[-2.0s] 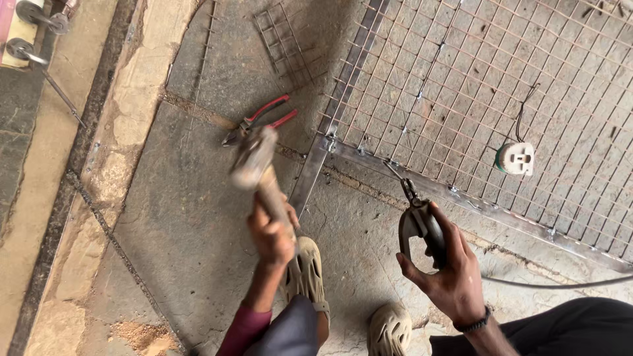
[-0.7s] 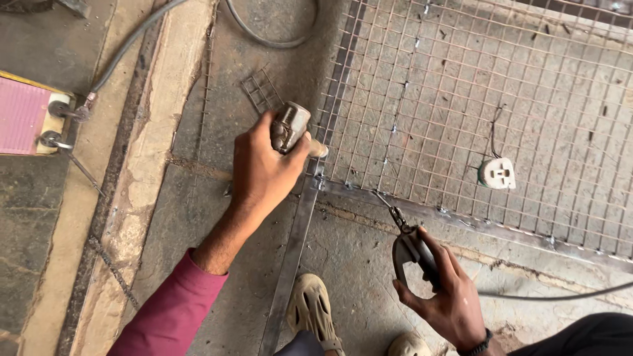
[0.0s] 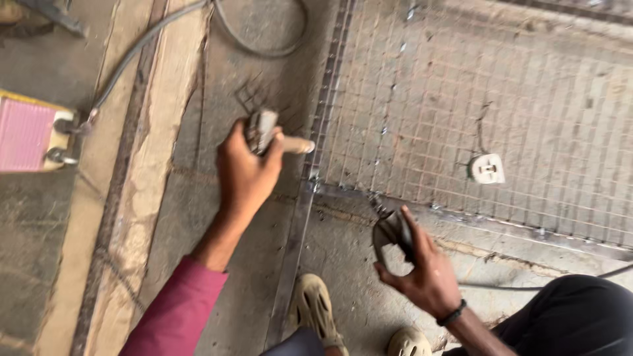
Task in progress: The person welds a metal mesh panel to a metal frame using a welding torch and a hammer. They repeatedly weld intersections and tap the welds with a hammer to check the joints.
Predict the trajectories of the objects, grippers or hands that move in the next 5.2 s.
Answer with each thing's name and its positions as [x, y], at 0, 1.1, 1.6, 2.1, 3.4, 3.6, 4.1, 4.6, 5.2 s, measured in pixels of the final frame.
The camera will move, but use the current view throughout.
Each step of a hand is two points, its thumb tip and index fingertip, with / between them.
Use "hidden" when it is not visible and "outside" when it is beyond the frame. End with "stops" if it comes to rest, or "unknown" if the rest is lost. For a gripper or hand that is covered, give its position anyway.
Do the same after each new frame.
small sledge hammer with wooden handle: [277, 138] [312, 130] [310, 137] [313, 137] [315, 134] [313, 130] [317, 127] stops
black welding electrode holder with cable: [393, 234] [380, 227] [372, 217] [356, 214] [355, 203] [352, 201] [350, 200] [353, 198] [352, 195]
left hand: [281, 135]/[268, 122] [322, 137]/[315, 134] [325, 142]/[313, 145] [324, 137]/[318, 136] [325, 134]/[317, 132] [326, 129]/[315, 130] [331, 128]/[321, 124] stops
right hand: [375, 270]/[404, 205] [363, 261]/[395, 205] [355, 235]/[384, 199] [340, 230]/[368, 196] [340, 217]/[365, 187] [340, 214]/[362, 186] [340, 215]/[359, 187] [343, 213]/[362, 185] [344, 206]/[360, 183]

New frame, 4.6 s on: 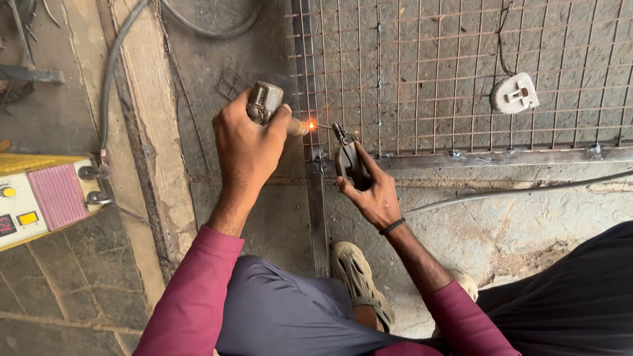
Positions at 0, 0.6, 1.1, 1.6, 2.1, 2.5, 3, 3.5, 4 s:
black welding electrode holder with cable: [350, 161] [350, 157] [352, 159] [354, 158] [354, 159] [351, 158] [352, 161] [353, 163] [365, 164]
right hand: [339, 181]/[360, 144] [340, 174]/[360, 140] [339, 177]/[362, 142] [344, 175]/[366, 140] [341, 176]/[364, 142] [338, 176]/[359, 140] [340, 180]/[363, 145] [342, 180]/[364, 143] [348, 178]/[378, 144]

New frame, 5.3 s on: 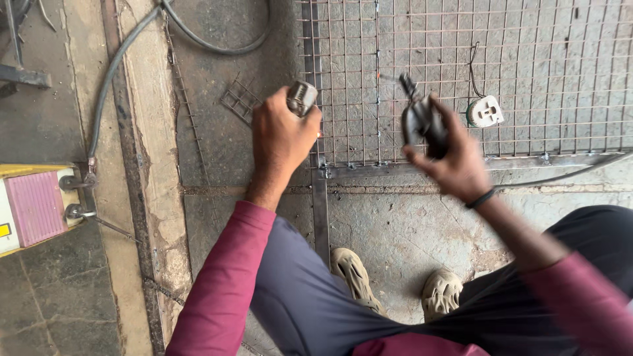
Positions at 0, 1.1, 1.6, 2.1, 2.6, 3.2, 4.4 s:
small sledge hammer with wooden handle: [303, 102] [292, 68] [296, 47] [298, 36] [296, 28] [300, 20] [302, 10]
black welding electrode holder with cable: [423, 123] [454, 100] [452, 94] [450, 87] [396, 96] [376, 82] [381, 85]
left hand: [312, 106]/[304, 108] [305, 60]/[297, 73] [308, 40]/[302, 56] [309, 32]/[302, 48] [308, 19]/[301, 37] [303, 14]/[298, 27] [311, 4]/[303, 15]
right hand: [405, 154]/[432, 100] [457, 126]/[462, 79] [452, 117]/[455, 75] [447, 106]/[450, 71] [392, 121]/[394, 79] [373, 99]/[374, 68] [380, 109]/[377, 66]

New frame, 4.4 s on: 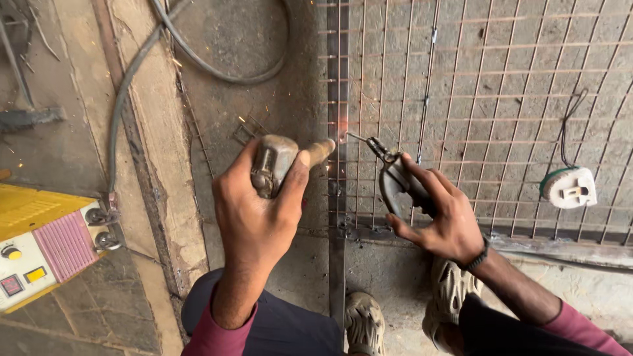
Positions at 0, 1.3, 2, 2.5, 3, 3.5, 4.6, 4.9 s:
black welding electrode holder with cable: [404, 185] [404, 173] [398, 172] [403, 169] [397, 171] [399, 169] [395, 171] [393, 170]
left hand: [302, 158]/[293, 163] [296, 151]/[287, 155] [292, 149]/[284, 157] stops
right hand: [392, 219]/[408, 154] [390, 203]/[404, 144] [392, 196]/[400, 146] [397, 194]/[406, 141] [387, 197]/[397, 145] [393, 194]/[403, 143] [387, 196]/[398, 145] [384, 195]/[395, 143]

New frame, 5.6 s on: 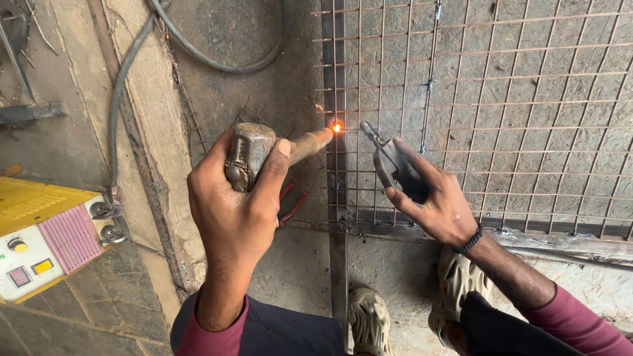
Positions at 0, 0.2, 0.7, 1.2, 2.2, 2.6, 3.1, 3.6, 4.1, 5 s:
small sledge hammer with wooden handle: [276, 152] [274, 150] [270, 152] [271, 147] [238, 117] [249, 97] [257, 86] [258, 90] [247, 90] [121, 272]
black welding electrode holder with cable: [398, 167] [398, 165] [402, 164] [410, 171] [427, 185] [443, 176] [441, 168] [428, 117] [472, 77] [261, 243]
left hand: [283, 142]/[273, 151] [281, 142]/[272, 148] [278, 139]/[271, 151] [282, 136]/[274, 139] [241, 110]/[239, 110] [257, 89]/[253, 92] [262, 73]/[259, 83] [262, 80]/[260, 88] [254, 75]/[248, 78] [134, 278]/[140, 266]
right hand: [388, 194]/[400, 139] [387, 193]/[399, 139] [398, 192]/[412, 134] [404, 195]/[421, 138] [418, 206]/[443, 143] [431, 194]/[460, 130] [429, 187]/[457, 122] [411, 150]/[443, 70] [432, 111]/[522, 27] [318, 241]/[277, 223]

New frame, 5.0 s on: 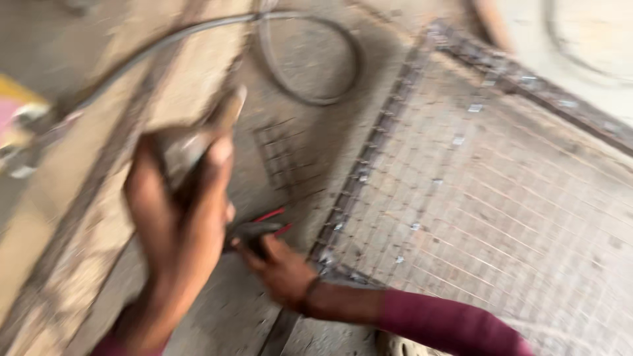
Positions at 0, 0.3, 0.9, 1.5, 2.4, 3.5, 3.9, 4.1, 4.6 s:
small sledge hammer with wooden handle: [198, 140] [245, 240] [447, 150] [439, 137] [450, 121] [447, 93] [440, 106] [430, 94] [442, 138]
black welding electrode holder with cable: [253, 235] [249, 242] [238, 259] stops
left hand: [222, 152]/[208, 153] [229, 241]/[237, 209] [235, 199]/[247, 177] [257, 209]/[260, 187] [278, 208]/[276, 188] [282, 212]/[277, 193] [285, 211]/[278, 191] [285, 214]/[278, 193] [290, 213]/[280, 190]
right hand: [276, 276]/[241, 240] [295, 267]/[287, 233] [444, 171]/[444, 166] [443, 156]/[457, 164] [439, 141]/[447, 136] [437, 114]/[453, 119] [439, 113]/[455, 109] [435, 122]/[446, 126] [429, 157]/[438, 142]

